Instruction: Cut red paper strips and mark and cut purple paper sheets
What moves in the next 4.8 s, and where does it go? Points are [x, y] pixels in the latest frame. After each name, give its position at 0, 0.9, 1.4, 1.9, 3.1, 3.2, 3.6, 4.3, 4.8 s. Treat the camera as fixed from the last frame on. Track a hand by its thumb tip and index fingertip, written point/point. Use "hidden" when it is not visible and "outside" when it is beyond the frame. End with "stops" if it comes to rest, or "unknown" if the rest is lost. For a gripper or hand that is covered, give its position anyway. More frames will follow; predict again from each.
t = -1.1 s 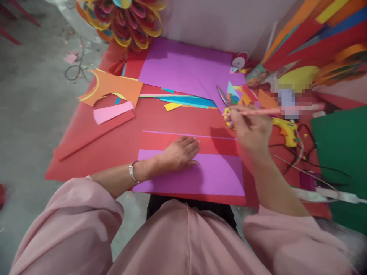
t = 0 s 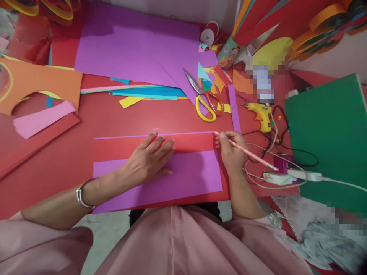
pink patterned pencil: [246, 151] [240, 145] [239, 145] [239, 145] [231, 144] [231, 144] [231, 144] [230, 144] [222, 143]
right hand: [221, 131]/[221, 135] [215, 132]/[215, 136] [215, 132]/[214, 136] [215, 132]/[215, 136] [206, 131]/[208, 138] [206, 131]/[208, 138] [206, 131]/[208, 137] [205, 132]/[207, 137] [198, 132]/[200, 137]

